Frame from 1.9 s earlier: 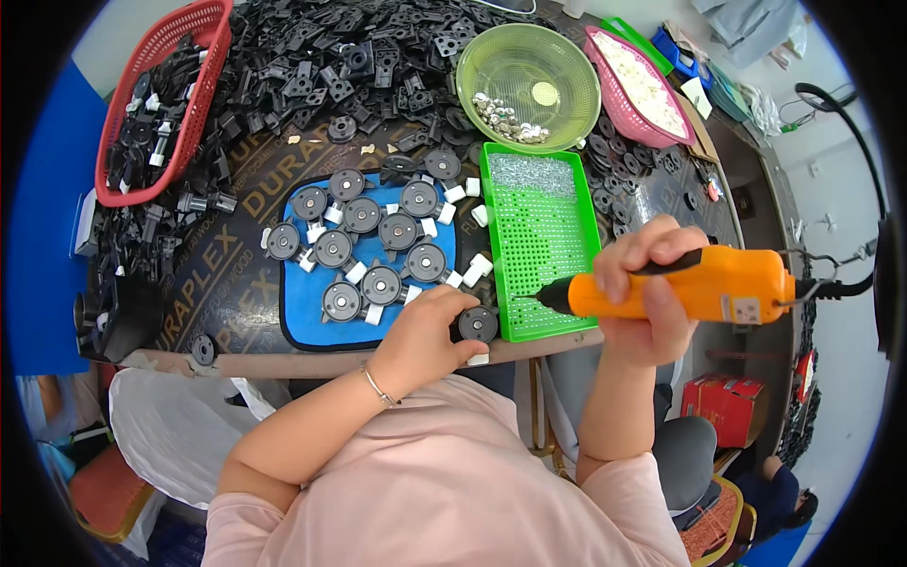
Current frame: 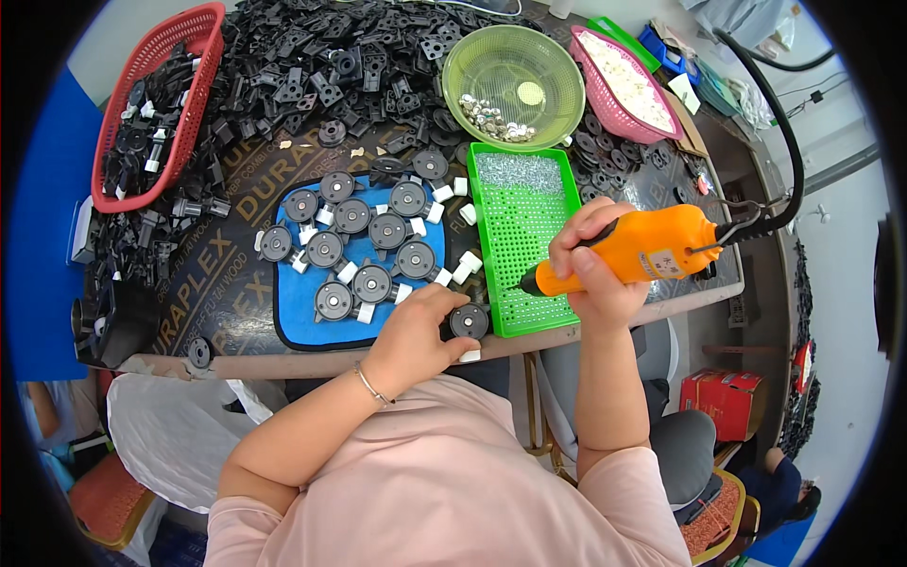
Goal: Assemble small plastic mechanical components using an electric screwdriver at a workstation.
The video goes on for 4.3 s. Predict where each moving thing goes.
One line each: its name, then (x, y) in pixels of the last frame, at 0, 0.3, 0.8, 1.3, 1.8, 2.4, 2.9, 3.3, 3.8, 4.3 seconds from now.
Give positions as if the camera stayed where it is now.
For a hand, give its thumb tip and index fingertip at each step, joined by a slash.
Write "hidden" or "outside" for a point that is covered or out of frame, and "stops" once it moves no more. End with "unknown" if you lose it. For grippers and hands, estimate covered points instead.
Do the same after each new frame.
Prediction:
orange electric screwdriver: (628, 251) (622, 253) (663, 276) (595, 308) (656, 270) (647, 252) (659, 253) (634, 247) (617, 241) (639, 239)
round black plastic assembly with white tab: (350, 217) (350, 217) (350, 217) (350, 217) (350, 217) (350, 217) (352, 219) (441, 316) (455, 329) (457, 329)
left hand: (473, 347)/(464, 307) (474, 347)/(465, 306) (474, 346)/(464, 304) (472, 351)/(466, 307) (475, 345)/(471, 300) (317, 237)/(301, 186) (352, 245)/(353, 200) (426, 334)/(447, 289) (454, 360)/(457, 302) (458, 362)/(465, 306)
right hand: (568, 253)/(585, 230) (560, 254)/(578, 231) (611, 282)/(619, 246) (498, 344)/(519, 306) (673, 295)/(659, 248) (643, 248)/(647, 218) (636, 243)/(647, 219) (581, 236)/(603, 216) (547, 234)/(574, 213) (568, 232)/(592, 212)

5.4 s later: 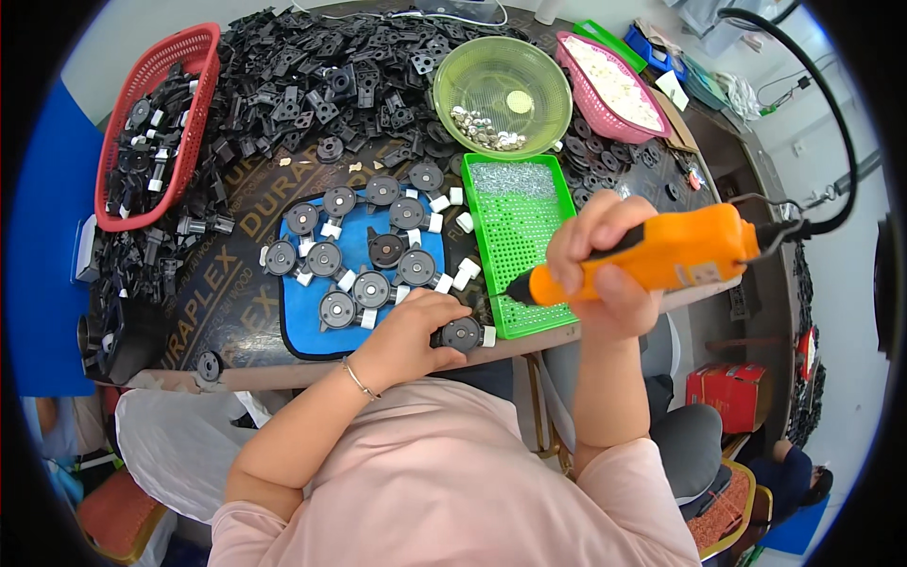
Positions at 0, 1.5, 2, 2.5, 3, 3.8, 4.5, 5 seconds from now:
orange electric screwdriver: (645, 257) (580, 305) (556, 312) (641, 257) (640, 252) (614, 250) (663, 271) (591, 308)
round black plastic assembly with white tab: (461, 335) (459, 336) (448, 333) (117, 109) hidden hidden hidden hidden
round black plastic assembly with white tab: (325, 259) (325, 259) (325, 259) (325, 259) (328, 264) (454, 329) stops
left hand: (460, 364)/(469, 314) (459, 363)/(470, 314) (461, 356)/(468, 315) (179, 152)/(136, 110) (316, 283)/(333, 242) (460, 359)/(453, 313) (466, 355)/(455, 311) (464, 350)/(456, 310)
right hand: (574, 282)/(586, 247) (489, 345)/(502, 309) (488, 370)/(491, 330) (650, 266)/(638, 226) (614, 252)/(619, 221) (556, 250)/(573, 225) (611, 272)/(621, 241) (499, 332)/(518, 299)

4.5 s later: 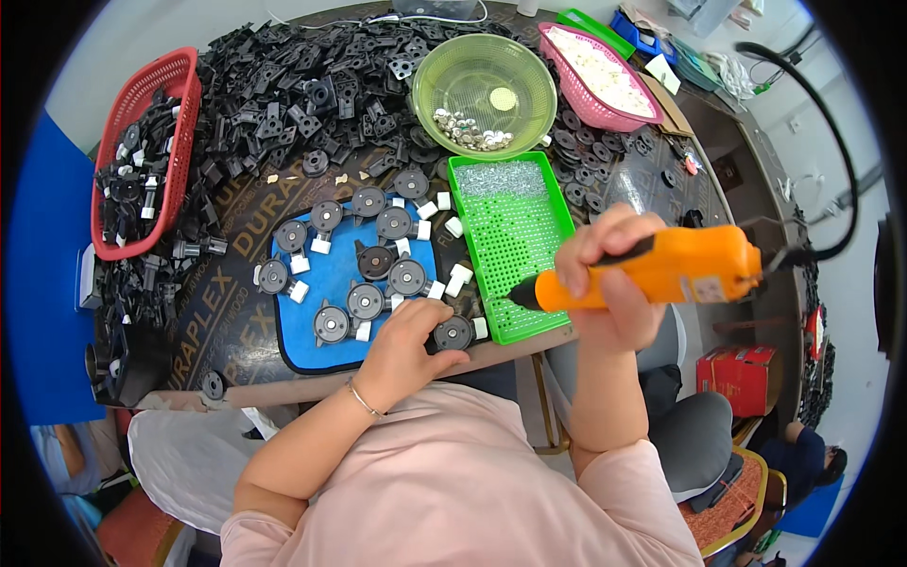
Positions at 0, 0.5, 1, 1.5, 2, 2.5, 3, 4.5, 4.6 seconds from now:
orange electric screwdriver: (652, 271) (576, 314) (639, 273) (612, 277) (650, 291) (555, 317) (577, 302) (630, 259) (630, 260)
round black plastic assembly with white tab: (272, 276) (272, 276) (272, 276) (272, 276) (272, 276) (272, 276) (272, 276) (449, 328) (450, 327)
right hand: (596, 275)/(605, 241) (483, 343)/(500, 308) (564, 300)/(577, 263) (542, 290)/(559, 264) (588, 306)/(599, 269) (464, 358)/(477, 322) (518, 365)/(524, 315) (580, 253)/(598, 231) (579, 253)/(597, 231)

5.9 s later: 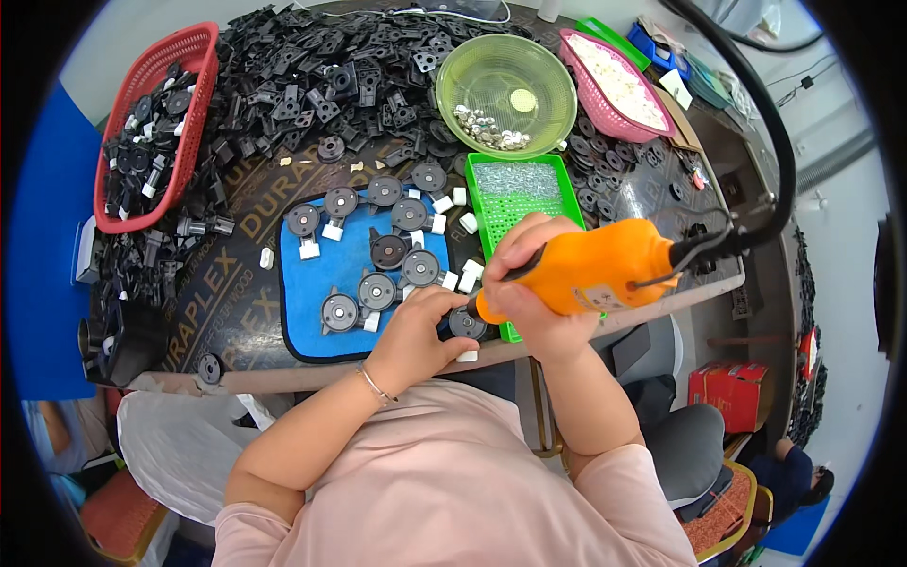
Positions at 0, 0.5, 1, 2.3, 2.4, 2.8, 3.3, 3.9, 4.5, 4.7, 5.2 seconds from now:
orange electric screwdriver: (581, 274) (606, 263) (625, 264) (576, 307) (579, 308) (655, 253) (653, 248) (646, 247) (645, 243) (668, 278) (598, 313)
round black plastic assembly with white tab: (466, 323) (466, 323) (468, 322) (465, 323) (467, 324) (405, 306) hidden hidden hidden hidden hidden
round black plastic assembly with white tab: (339, 310) (339, 310) (339, 310) (339, 310) (339, 310) (339, 311) (338, 312) (440, 345) (462, 331) (464, 332) hidden
left hand: (472, 348)/(467, 305) (474, 348)/(465, 304) (471, 348)/(463, 305) (469, 349)/(466, 305) (470, 348)/(468, 305) (406, 317)/(398, 263) (340, 330)/(326, 278) (446, 367)/(444, 322) (472, 360)/(467, 307) (471, 360)/(468, 309) unknown
right hand: (490, 288)/(514, 257) (517, 289)/(540, 254) (570, 265)/(588, 241) (482, 342)/(498, 307) (484, 343)/(500, 310) (668, 264)/(654, 219) (628, 240)/(640, 213) (607, 236)/(625, 216) (611, 233)/(628, 216) (629, 274)/(650, 244) (504, 338)/(524, 302)

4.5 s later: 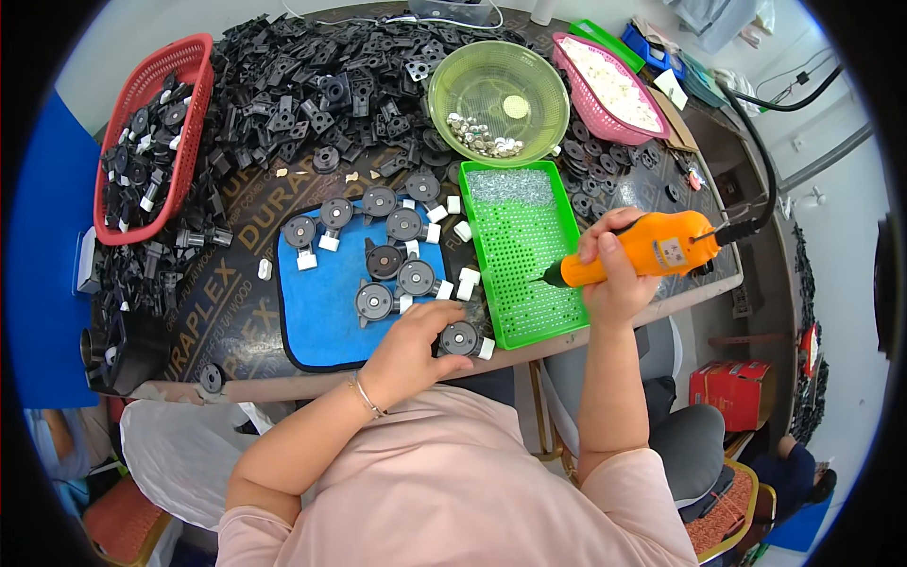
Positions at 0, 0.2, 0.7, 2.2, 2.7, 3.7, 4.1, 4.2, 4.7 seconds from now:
orange electric screwdriver: (638, 249) (659, 285) (587, 322) (614, 296) (578, 324) (647, 246) (655, 239) (651, 241) (632, 244)
round black plastic assembly with white tab: (458, 339) (459, 339) hidden (460, 341) (460, 341) (157, 139) hidden hidden hidden
round black plastic assembly with white tab: (373, 301) (373, 301) (373, 301) (373, 301) (373, 301) (373, 301) (376, 302) (376, 306) (460, 335)
right hand: (603, 239)/(620, 223) (619, 283)/(640, 252) (495, 348)/(515, 312) (558, 308)/(572, 281) (488, 360)/(505, 317) (636, 250)/(648, 199) (612, 239)/(640, 196) (611, 237)/(632, 202) (593, 229)/(600, 216)

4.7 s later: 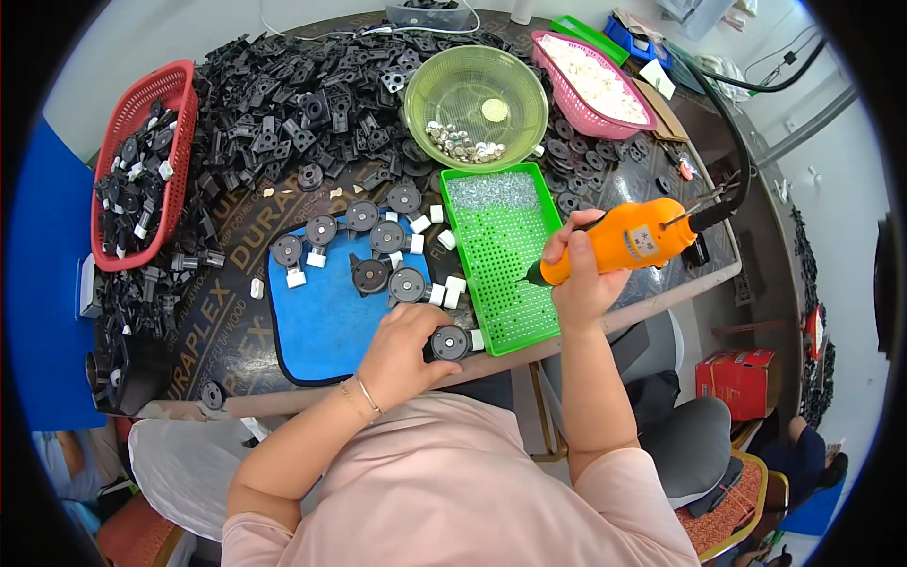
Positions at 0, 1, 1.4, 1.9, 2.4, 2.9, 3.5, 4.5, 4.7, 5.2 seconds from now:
orange electric screwdriver: (616, 242) (596, 312) (572, 319) (604, 279) (595, 285) (577, 324) (569, 321) (565, 333) (559, 337) (534, 349)
right hand: (575, 231)/(582, 216) (542, 331)/(527, 289) (485, 341)/(492, 313) (561, 300)/(549, 269) (539, 299)/(537, 275) (496, 363)/(490, 317) (502, 354)/(489, 312) (487, 368)/(481, 324) (468, 370)/(470, 333) (448, 385)/(446, 341)

